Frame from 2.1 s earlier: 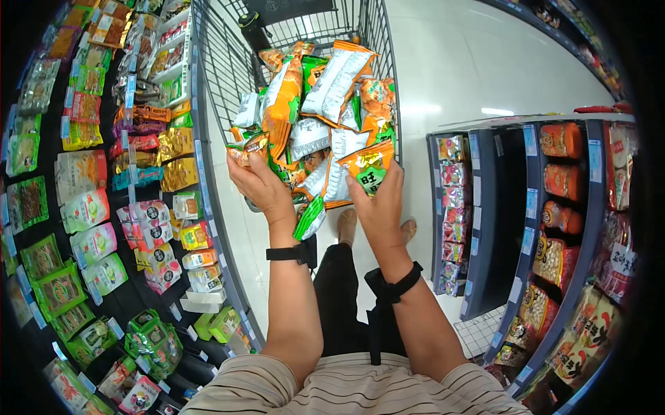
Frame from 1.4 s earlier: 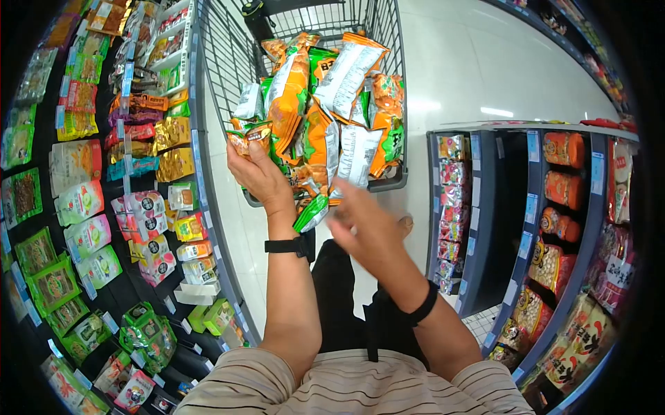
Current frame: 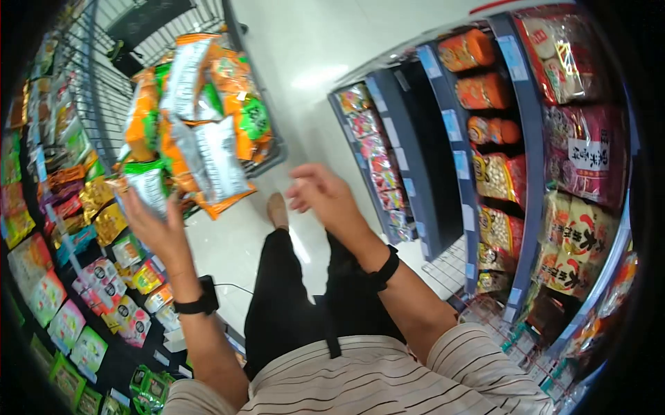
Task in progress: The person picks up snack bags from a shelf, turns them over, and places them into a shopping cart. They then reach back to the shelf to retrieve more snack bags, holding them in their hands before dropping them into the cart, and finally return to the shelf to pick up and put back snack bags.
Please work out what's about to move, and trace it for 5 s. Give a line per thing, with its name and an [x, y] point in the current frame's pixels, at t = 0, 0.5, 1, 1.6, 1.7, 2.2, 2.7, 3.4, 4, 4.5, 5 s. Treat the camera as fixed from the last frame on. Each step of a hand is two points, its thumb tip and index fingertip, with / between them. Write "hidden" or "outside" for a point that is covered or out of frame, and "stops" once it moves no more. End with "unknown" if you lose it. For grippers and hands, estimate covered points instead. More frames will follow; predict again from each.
orange snack bag with green logo: hidden [458, 165] [458, 165] [453, 158] [441, 157] [359, 188] [113, 269] [211, 413] [249, 382] [311, 390] outside
green snack bag with silver back: [149, 185] hidden hidden hidden hidden [154, 206] stops
left hand: [167, 198]/[131, 190] [232, 253]/[216, 238] [331, 236]/[326, 226] [334, 227]/[331, 221] [335, 225]/[332, 218] [360, 213]/[328, 192] [148, 269]/[146, 233] [204, 352]/[201, 297] [190, 319]/[206, 305] [212, 338]/[214, 299] [303, 359]/[291, 303]
right hand: [303, 185]/[297, 175] [437, 184]/[439, 187] [458, 168]/[455, 169] [446, 164]/[445, 165] [437, 167]/[435, 169] [348, 218]/[350, 196] [403, 277]/[389, 256] [223, 283]/[193, 246] [330, 209]/[277, 186] [389, 210]/[339, 182] [432, 284]/[374, 253]

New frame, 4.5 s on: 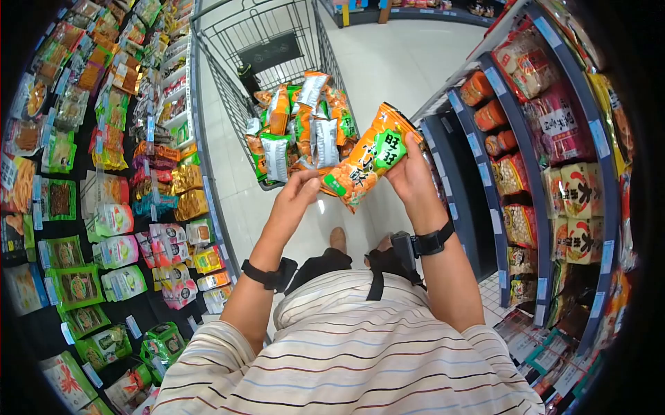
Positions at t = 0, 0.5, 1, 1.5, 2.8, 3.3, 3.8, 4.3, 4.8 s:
orange snack bag with green logo: [372, 156] [399, 169] [411, 177] [365, 183] [370, 171] [346, 173] [367, 180] [379, 186] [377, 183]
green snack bag with silver back: [276, 157] [276, 157] [276, 157] [276, 157] [273, 150] [282, 168] [295, 175] [305, 175] [291, 173]
left hand: [317, 181]/[320, 176] [366, 189]/[364, 172] [390, 218]/[372, 161] [349, 186]/[367, 175] [285, 161]/[255, 145] [264, 163]/[287, 152] [282, 166]/[304, 161] [292, 169]/[309, 167] [287, 175]/[294, 167]
right hand: [409, 132]/[389, 126] [426, 149]/[401, 140] [416, 159]/[399, 149] [388, 173]/[375, 168] [382, 165]/[369, 162] [368, 159]/[353, 159] [367, 169]/[353, 163] [381, 173]/[366, 170] [381, 175]/[370, 167]

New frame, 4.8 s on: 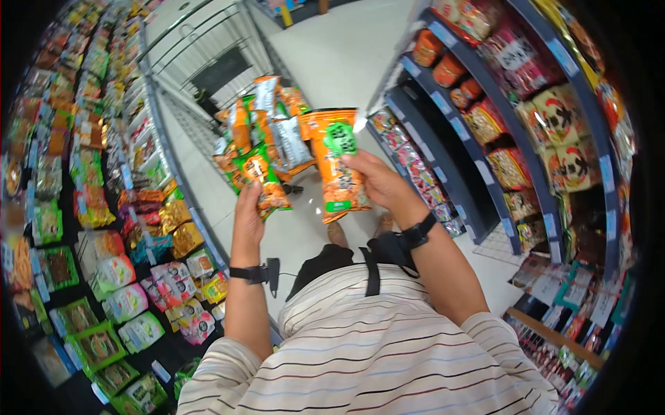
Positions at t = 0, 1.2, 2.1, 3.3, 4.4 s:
orange snack bag with green logo: [338, 163] [351, 148] [360, 145] [389, 146] [452, 203]
green snack bag with silver back: [262, 179] [247, 169] stops
left hand: [256, 182]/[263, 174] [251, 177]/[234, 171] [268, 189]/[258, 181] [303, 164]/[287, 167] [304, 153]/[289, 158]
right hand: [346, 156]/[334, 151] [360, 148]/[351, 139] [370, 145]/[361, 135] [400, 147]/[389, 141] [463, 199]/[451, 194]

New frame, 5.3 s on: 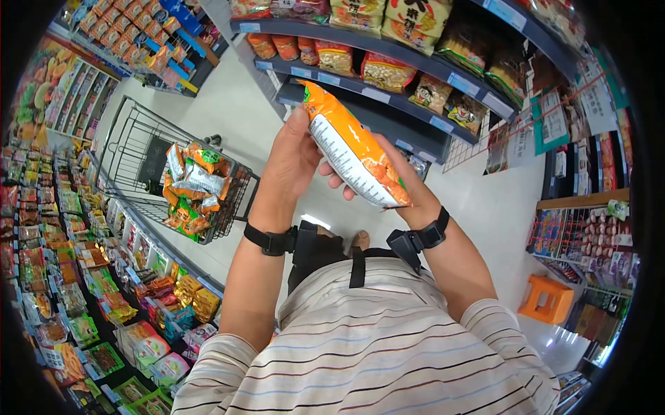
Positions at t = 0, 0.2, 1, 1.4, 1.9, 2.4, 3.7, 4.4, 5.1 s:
orange snack bag with green logo: [351, 147] [345, 150] [348, 130] [345, 131] [332, 139] [337, 140] [305, 120] [261, 155] [330, 99]
left hand: [296, 109]/[326, 109] [296, 107]/[316, 107] [283, 113]/[292, 113] [273, 111]/[284, 111] [263, 115]/[278, 116] [269, 112]/[284, 114] [287, 111]/[305, 114] [247, 146]/[261, 149] [307, 80]/[331, 82]
right hand: [373, 126]/[328, 136] [374, 132]/[329, 143] [405, 125]/[362, 128] [403, 127]/[357, 133] [390, 136]/[345, 144] [393, 139]/[349, 144] [337, 147]/[333, 139] [502, 177]/[477, 186] [386, 105]/[374, 106]

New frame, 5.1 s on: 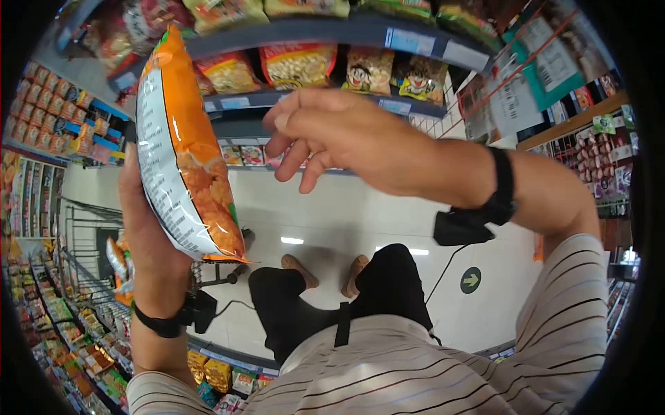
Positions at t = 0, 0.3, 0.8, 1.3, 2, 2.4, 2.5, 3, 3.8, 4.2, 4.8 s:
orange snack bag with green logo: [187, 156] [279, 185] [289, 190] [302, 184] [299, 183] [297, 185] [296, 184] [294, 184] [285, 174] [286, 167] [292, 153]
left hand: [129, 148]/[183, 124] [259, 177]/[286, 176] [281, 185]/[298, 188] [283, 179]/[298, 181] [299, 188]/[299, 183] [297, 187]/[298, 186] [296, 186]/[297, 185] [294, 186]/[295, 184] [284, 181]/[284, 176] stops
right hand: [282, 123]/[270, 130] [307, 172]/[299, 182] [297, 175]/[291, 183] [307, 174]/[303, 173] [302, 178]/[299, 175] [299, 178]/[297, 176] [298, 177]/[296, 175] [296, 176]/[294, 174] [291, 183]/[290, 174] [290, 181]/[289, 170] [297, 171]/[297, 156]

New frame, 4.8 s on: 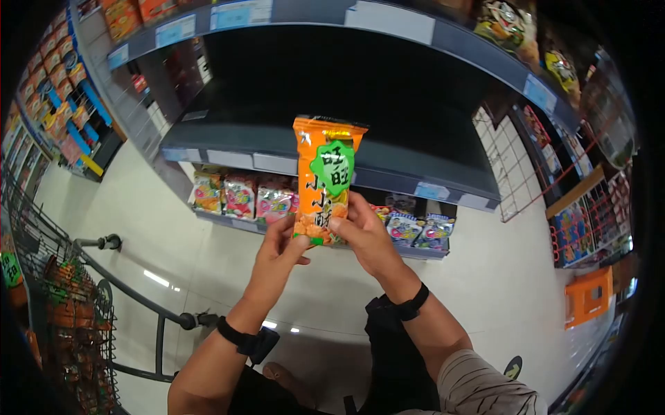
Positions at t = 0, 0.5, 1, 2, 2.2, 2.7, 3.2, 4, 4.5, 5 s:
orange snack bag with green logo: [325, 181] [442, 138] [466, 134] [471, 148] [473, 150] [474, 146] [469, 147] [469, 148] [464, 148] [463, 150]
left hand: [301, 235]/[298, 220] [299, 238]/[302, 230] [317, 246]/[316, 241] [323, 258]/[316, 254] [332, 255]/[321, 251] [253, 254]/[243, 214] unknown
right hand: [333, 221]/[333, 192] [444, 167]/[440, 153] [472, 156]/[467, 146] [481, 167]/[485, 158] [484, 168]/[488, 159] [487, 167]/[487, 157] [487, 172]/[487, 159] [489, 173]/[487, 161] [478, 164]/[477, 158] [483, 168]/[484, 153]

